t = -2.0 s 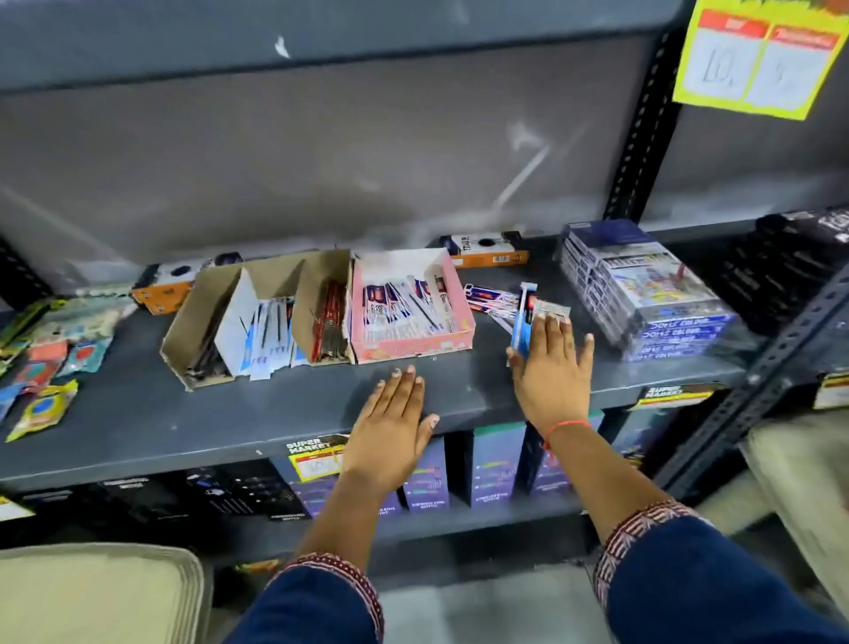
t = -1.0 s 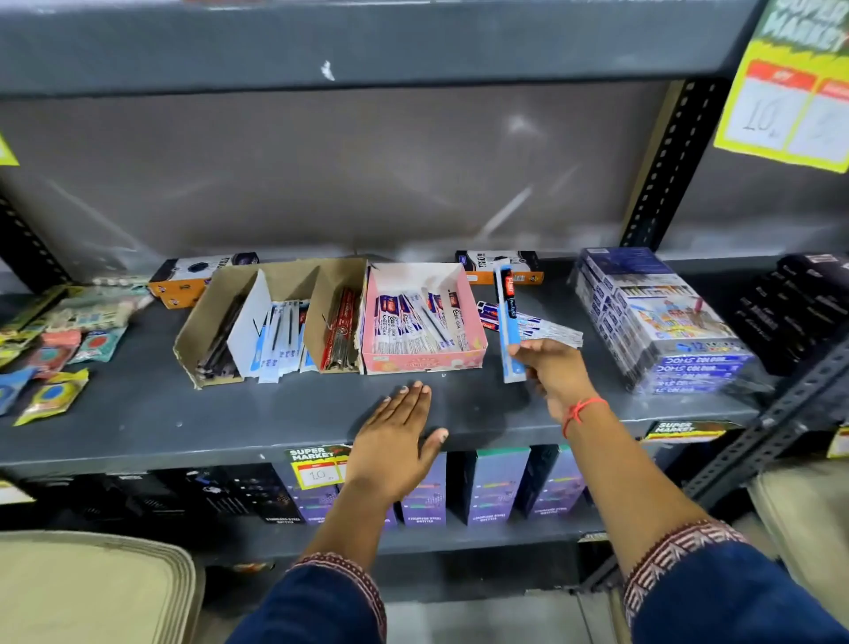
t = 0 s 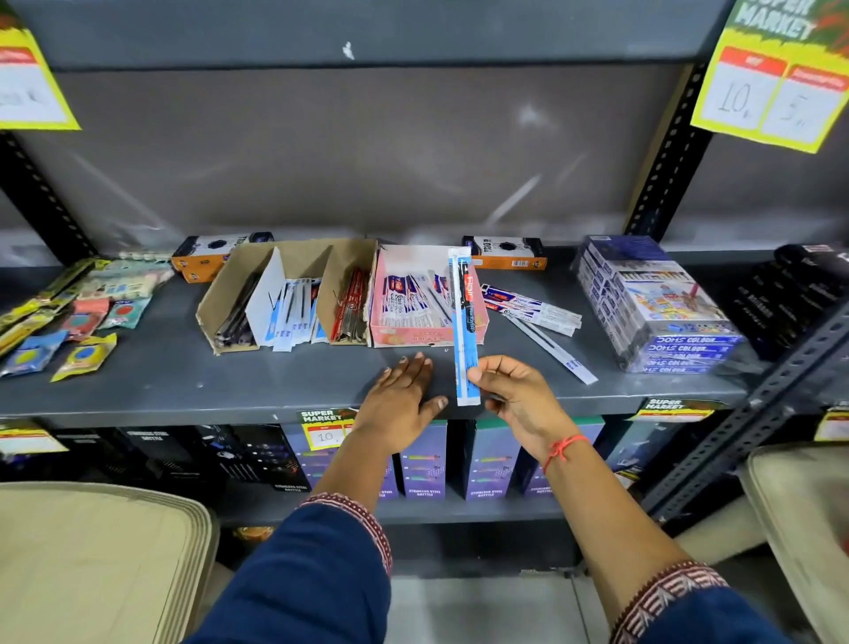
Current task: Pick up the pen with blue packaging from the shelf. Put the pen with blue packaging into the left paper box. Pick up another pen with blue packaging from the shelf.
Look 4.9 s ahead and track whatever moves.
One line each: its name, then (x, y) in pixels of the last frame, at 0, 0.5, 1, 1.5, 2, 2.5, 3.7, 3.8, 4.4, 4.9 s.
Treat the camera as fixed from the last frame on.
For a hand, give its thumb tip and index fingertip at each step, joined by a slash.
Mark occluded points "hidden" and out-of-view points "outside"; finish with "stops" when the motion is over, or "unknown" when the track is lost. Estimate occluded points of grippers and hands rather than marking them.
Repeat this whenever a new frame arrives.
pen in blue packaging: (464, 327) (368, 327) (273, 324) (310, 300) (311, 299) (313, 299) (313, 309) stops
pen in blue packaging: (549, 347) (549, 347) (549, 347) (549, 347) (549, 347) (549, 347) (549, 347) (549, 347) (531, 336) (532, 346)
left hand: (441, 395)/(426, 354) (330, 386)/(305, 360) (226, 372)/(198, 354) (210, 356)/(179, 342) (209, 356)/(178, 340) (213, 358)/(180, 341) (332, 375)/(287, 358) (349, 374)/(304, 355) (378, 370)/(329, 351) (378, 368)/(330, 350)
right hand: (463, 374)/(469, 372) (379, 366)/(383, 362) (280, 347)/(283, 337) (313, 329)/(305, 323) (308, 324)/(306, 321) (297, 330)/(307, 326) (515, 346)/(528, 338) (531, 349)/(545, 338) (550, 355)/(547, 344) (558, 390)/(549, 367)

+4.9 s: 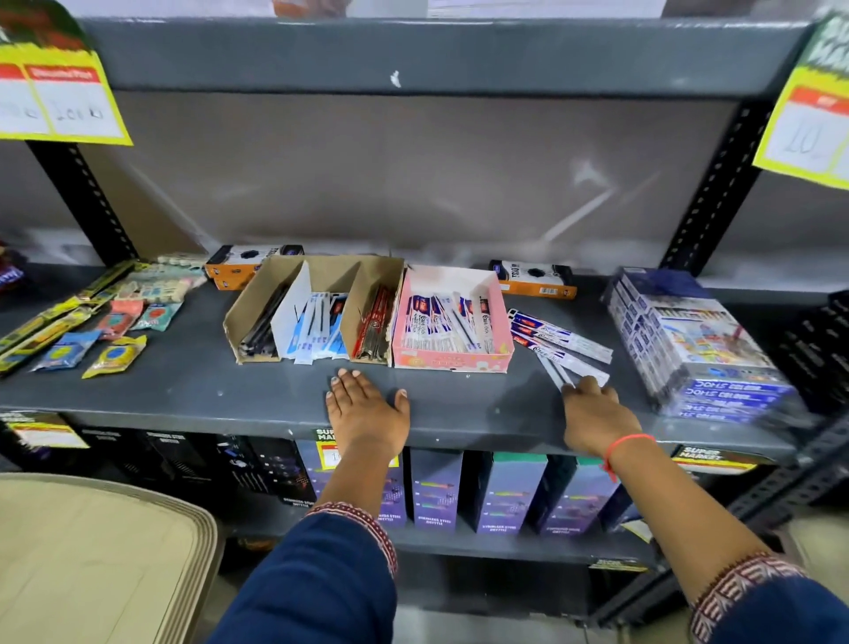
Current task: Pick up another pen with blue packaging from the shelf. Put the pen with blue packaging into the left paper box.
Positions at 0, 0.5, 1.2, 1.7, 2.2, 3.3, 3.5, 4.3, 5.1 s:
pen in blue packaging: (557, 378) (558, 381) (504, 307) (479, 288) (343, 322) (328, 319) (328, 314) (330, 312) (331, 320)
left hand: (396, 389)/(349, 367) (396, 389)/(350, 367) (397, 389)/(349, 366) (397, 391)/(347, 366) (326, 389)/(278, 368) (259, 375)/(223, 350) (260, 375)/(221, 349) (261, 376)/(223, 352) (371, 389)/(326, 367)
right hand: (583, 428)/(573, 402) (576, 402)/(563, 389) (501, 346)/(509, 335) (476, 330)/(483, 317) (355, 353)/(360, 346) (324, 351)/(325, 340) (322, 346)/(326, 341) (328, 353)/(322, 331) (460, 423)/(469, 414)

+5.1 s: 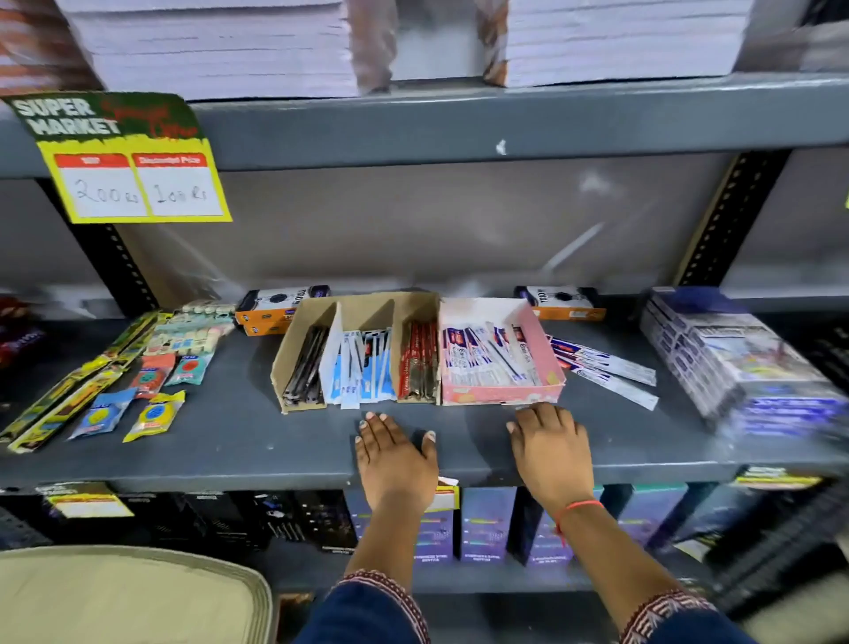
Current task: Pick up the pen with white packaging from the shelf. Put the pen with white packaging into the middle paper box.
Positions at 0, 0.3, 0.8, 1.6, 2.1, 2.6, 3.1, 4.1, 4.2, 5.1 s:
pen in white packaging: (609, 381) (609, 381) (591, 365) (605, 368) (575, 370) (550, 360) (535, 360) (486, 348) (481, 349) hidden
left hand: (425, 430)/(374, 410) (477, 423)/(428, 400) (475, 423)/(429, 397) (478, 423)/(432, 396) (477, 423)/(431, 397) (477, 424)/(431, 397) (479, 425)/(431, 397) (435, 420)/(394, 393) stops
right hand: (520, 459)/(528, 449) (584, 427)/(596, 427) (622, 384)/(629, 373) (609, 388)/(614, 394) (566, 389)/(588, 393) (546, 384)/(548, 371) (529, 391)/(550, 376) (491, 363)/(483, 356) (489, 363)/(481, 359) (619, 363)/(612, 359)

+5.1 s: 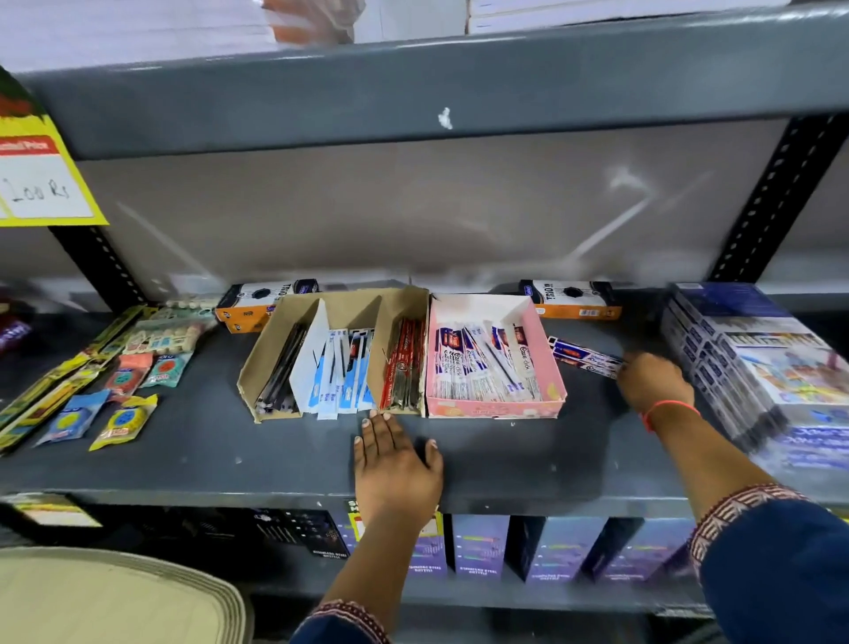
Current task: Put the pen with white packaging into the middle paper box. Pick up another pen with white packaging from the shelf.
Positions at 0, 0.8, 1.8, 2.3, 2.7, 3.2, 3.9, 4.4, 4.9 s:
pen in white packaging: (604, 364) (600, 417) (523, 390) (484, 394) (494, 360) (492, 357) hidden hidden hidden
pen in white packaging: hidden hidden hidden hidden hidden hidden hidden (586, 423) (601, 441)
right hand: (635, 373)/(628, 367) (604, 418)/(610, 421) (520, 412)/(527, 406) (481, 415)/(489, 409) (492, 378)/(500, 373) (487, 374)/(484, 364) (519, 348)/(507, 347) (603, 432)/(599, 431) (604, 450)/(601, 451)

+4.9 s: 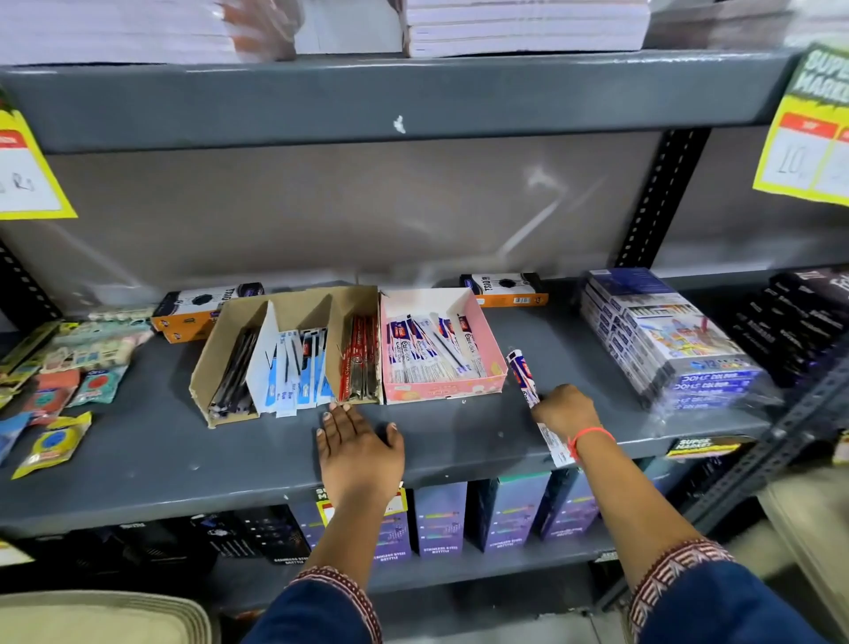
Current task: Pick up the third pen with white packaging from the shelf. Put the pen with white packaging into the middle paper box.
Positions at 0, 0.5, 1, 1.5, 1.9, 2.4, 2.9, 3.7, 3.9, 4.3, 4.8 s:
pen in white packaging: (539, 408) (494, 336) (434, 350) (433, 317) (439, 340) (446, 339) (448, 340) hidden hidden hidden hidden
right hand: (541, 414)/(539, 416) (493, 351)/(497, 343) (432, 368)/(440, 357) (439, 335)/(442, 322) (431, 353)/(430, 344) (450, 339)/(453, 340) (470, 346)/(463, 344) (466, 342)/(463, 340) (456, 351)/(455, 357) (447, 357)/(451, 361) (402, 333)/(403, 316)

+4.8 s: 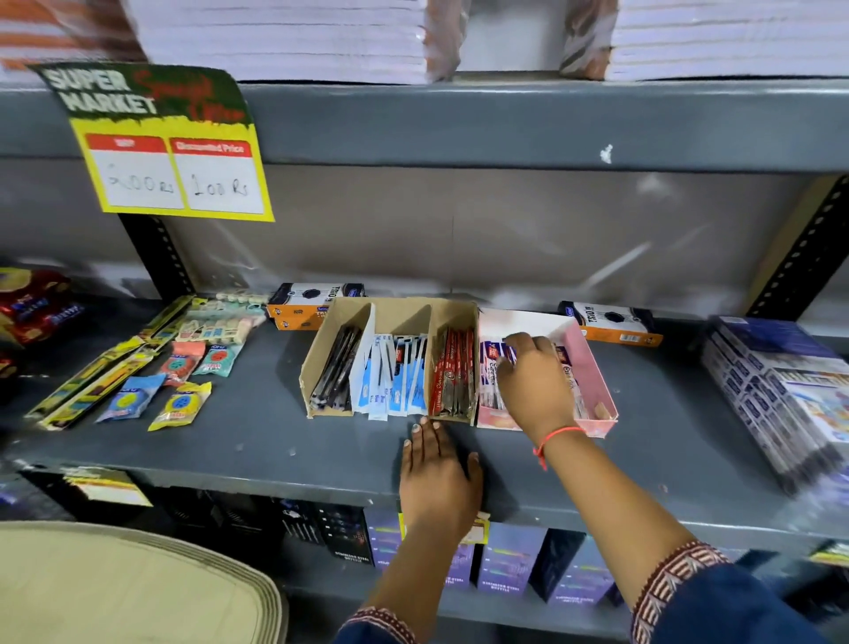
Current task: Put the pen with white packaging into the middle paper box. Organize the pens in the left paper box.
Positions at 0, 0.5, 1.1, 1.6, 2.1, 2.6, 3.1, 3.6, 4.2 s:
left hand: (467, 447)/(426, 411) (341, 449)/(314, 419) (333, 441)/(298, 407) stops
right hand: (508, 357)/(509, 340) (379, 419)/(392, 409) (389, 405)/(388, 400) (365, 397)/(389, 392) (382, 398)/(390, 393) (400, 391)/(392, 405) (374, 393)/(377, 414) (399, 383)/(399, 385) (401, 363)/(407, 369)

